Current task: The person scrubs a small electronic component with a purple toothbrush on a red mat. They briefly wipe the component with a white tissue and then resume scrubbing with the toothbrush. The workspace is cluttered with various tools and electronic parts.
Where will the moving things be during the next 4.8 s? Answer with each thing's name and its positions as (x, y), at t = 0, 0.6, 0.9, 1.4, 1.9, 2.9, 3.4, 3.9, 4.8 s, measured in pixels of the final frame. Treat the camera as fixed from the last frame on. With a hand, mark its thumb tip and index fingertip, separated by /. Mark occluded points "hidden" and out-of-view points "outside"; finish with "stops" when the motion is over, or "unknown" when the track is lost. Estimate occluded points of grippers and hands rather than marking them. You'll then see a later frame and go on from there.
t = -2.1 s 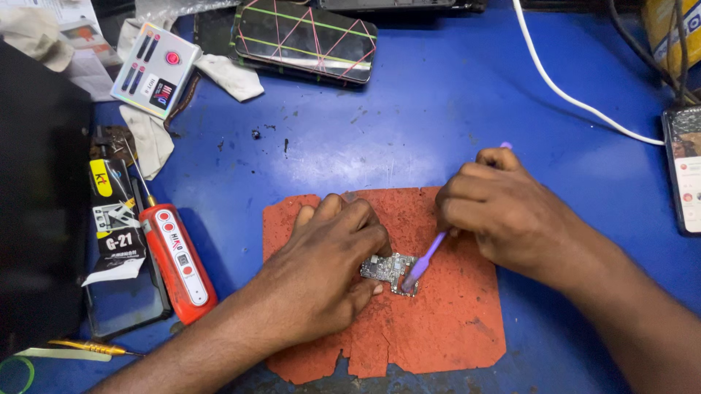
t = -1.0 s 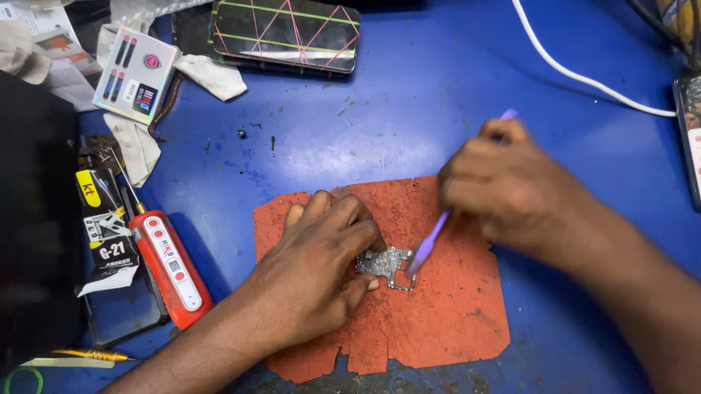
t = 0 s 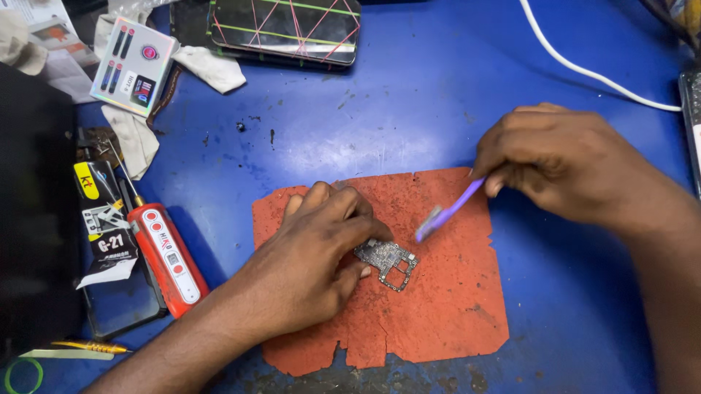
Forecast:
purple toothbrush: (471, 190) (455, 206) (452, 209) (451, 213) (452, 210) (444, 206) (436, 218) (433, 227) (423, 234)
left hand: (354, 272)/(386, 243) (350, 271)/(385, 241) (351, 270)/(385, 242) (353, 270)/(385, 241) (354, 270)/(387, 239) (350, 265)/(389, 224) (358, 278)/(390, 227) (375, 292)/(384, 245) (376, 290)/(366, 244)
right hand: (489, 188)/(488, 171) (464, 210)/(461, 213) (464, 208)/(455, 213) (478, 211)/(465, 216) (460, 215)/(457, 217) (462, 202)/(452, 208) (466, 217)/(455, 219) (456, 223)/(447, 219) (458, 234)/(444, 229)

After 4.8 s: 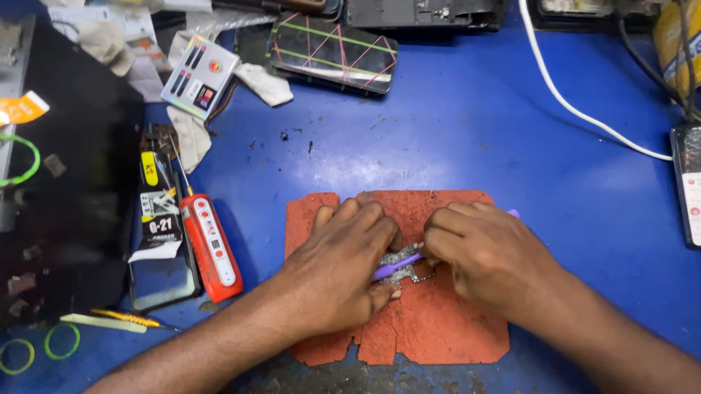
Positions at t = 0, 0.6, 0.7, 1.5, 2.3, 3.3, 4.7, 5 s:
purple toothbrush: (436, 248) (441, 242) (448, 239) (448, 247) (430, 244) (333, 250) (345, 251) (350, 246)
small circuit board: (403, 265) (402, 264) (402, 264) (401, 265) (401, 265) (401, 265) (401, 263) (424, 247)
left hand: (390, 294)/(386, 251) (391, 295)/(394, 242) (392, 300)/(394, 238) (353, 199)/(363, 191) (351, 198)/(361, 188) (357, 264)/(364, 251) (361, 266)/(369, 251) (353, 260)/(370, 249)
right hand: (468, 251)/(456, 245) (466, 248)/(457, 241) (472, 244)/(460, 241) (468, 250)/(459, 243) (449, 252)/(441, 243) (695, 145)/(682, 134) (430, 292)/(399, 238) (449, 278)/(431, 211)

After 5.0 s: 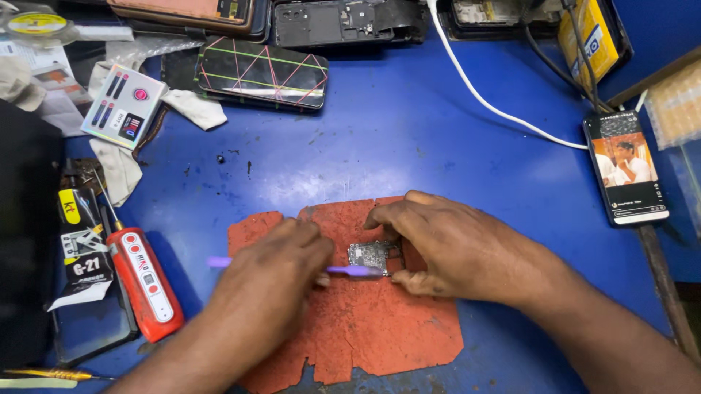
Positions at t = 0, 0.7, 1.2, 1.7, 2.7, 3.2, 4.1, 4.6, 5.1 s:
purple toothbrush: (298, 267) (310, 259) (295, 242) (308, 241) (308, 247) (303, 252) (312, 250) (312, 245) (311, 228)
left hand: (303, 281)/(318, 267) (324, 266)/(330, 261) (316, 257)/(319, 253) (326, 259)/(334, 253) (325, 264)/(330, 258) (322, 265)/(327, 258) (328, 269)/(333, 264) (329, 261)/(332, 257) (319, 253)/(315, 246)
right hand: (399, 286)/(375, 222) (401, 288)/(372, 220) (400, 289)/(372, 223) (399, 285)/(373, 223) (400, 283)/(375, 222) (403, 285)/(376, 221) (399, 284)/(379, 224) (398, 282)/(374, 221) (384, 271)/(378, 210)

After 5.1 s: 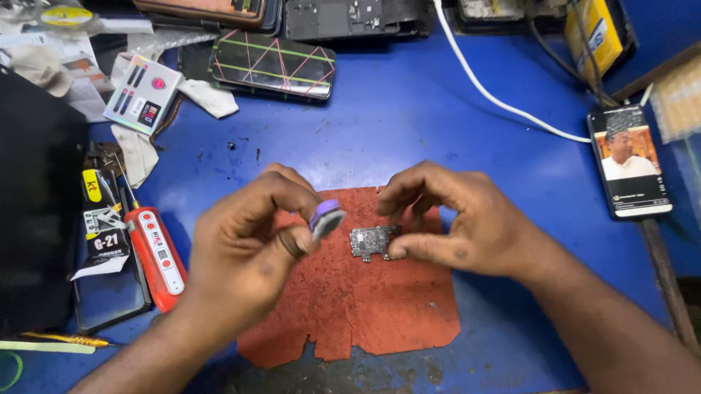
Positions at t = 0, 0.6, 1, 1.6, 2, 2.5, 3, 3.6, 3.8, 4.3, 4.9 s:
purple toothbrush: (312, 208) (482, 113) (429, 184) (416, 154) (451, 153) (445, 178) (420, 204) (419, 211) (417, 217) (400, 229) (399, 219)
small circuit board: (376, 242) (378, 257) (378, 257) (378, 257) (380, 244) (368, 241) (351, 235) (357, 241) (358, 244) stops
left hand: (320, 232)/(316, 226) outside/(479, 331) (446, 383)/(424, 342) outside/(357, 393) (396, 286)/(369, 228) (343, 259)/(382, 240) (336, 271)/(373, 201) (336, 264)/(377, 207) (331, 270)/(381, 211) (327, 266)/(382, 200) (323, 265)/(380, 197)
right hand: (382, 253)/(378, 196) (486, 161)/(459, 128) (434, 192)/(421, 177) (420, 159)/(425, 145) (443, 156)/(457, 146) (445, 183)/(452, 167) (424, 210)/(429, 197) (420, 214)/(428, 207) (421, 218)/(427, 212) (419, 217)/(419, 214) (414, 212)/(420, 209)

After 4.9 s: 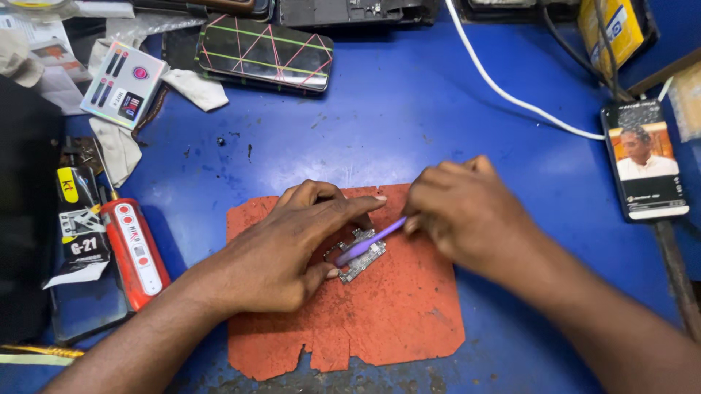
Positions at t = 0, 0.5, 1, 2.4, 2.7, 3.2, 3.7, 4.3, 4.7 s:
purple toothbrush: (401, 222) (404, 219) (415, 208) (416, 226) (408, 231) (409, 220) (422, 205) (419, 206) (401, 223)
right hand: (417, 214)/(424, 212) (444, 208)/(427, 213) (427, 209)/(425, 210) (437, 221)/(432, 225) (433, 224)/(426, 224) (432, 212)/(425, 215) (433, 211)/(427, 212) (434, 211)/(427, 213) (429, 213)/(422, 217)

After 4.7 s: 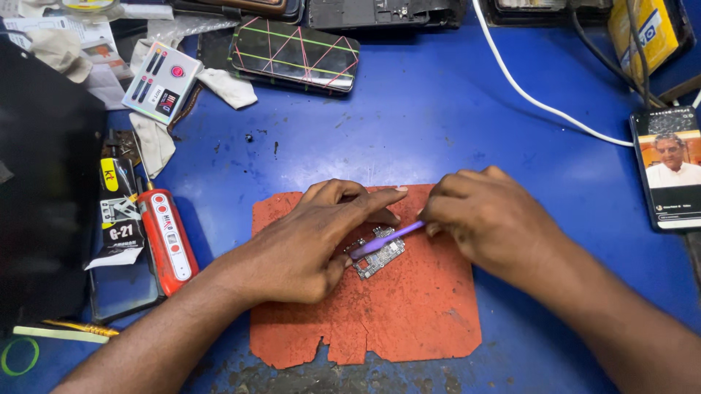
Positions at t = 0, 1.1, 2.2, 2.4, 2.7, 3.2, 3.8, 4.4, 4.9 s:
purple toothbrush: (419, 224) (441, 213) (432, 232) (432, 230) (433, 222) (443, 209) (440, 210) (445, 209) (426, 236)
right hand: (448, 215)/(440, 218) (458, 215)/(448, 217) (464, 228)/(444, 226) (468, 225)/(447, 225) (460, 218)/(444, 219) (458, 214)/(444, 217) (452, 218)/(447, 219) (463, 212)/(446, 217) (463, 226)/(441, 225)

